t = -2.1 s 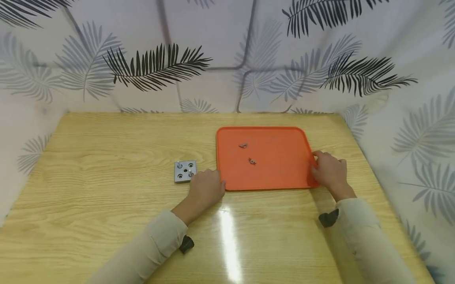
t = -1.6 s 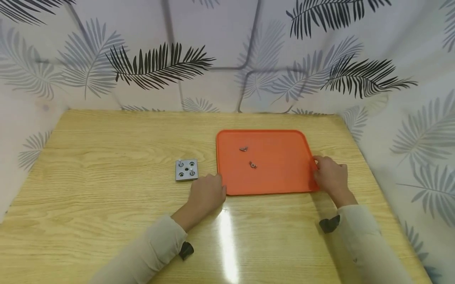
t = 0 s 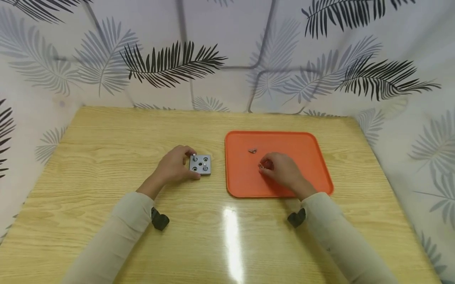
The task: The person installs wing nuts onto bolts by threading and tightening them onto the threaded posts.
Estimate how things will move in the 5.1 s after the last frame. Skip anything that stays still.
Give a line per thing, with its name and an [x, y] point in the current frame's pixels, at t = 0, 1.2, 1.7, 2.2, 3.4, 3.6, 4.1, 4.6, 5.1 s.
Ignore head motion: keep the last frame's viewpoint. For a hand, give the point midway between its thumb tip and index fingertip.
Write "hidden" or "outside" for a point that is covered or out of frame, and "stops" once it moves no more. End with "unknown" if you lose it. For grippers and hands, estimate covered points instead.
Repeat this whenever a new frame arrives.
metal wing nut: [261, 166] [198, 155] [193, 154] stops
right hand: [258, 166] [203, 153] [196, 154] stops

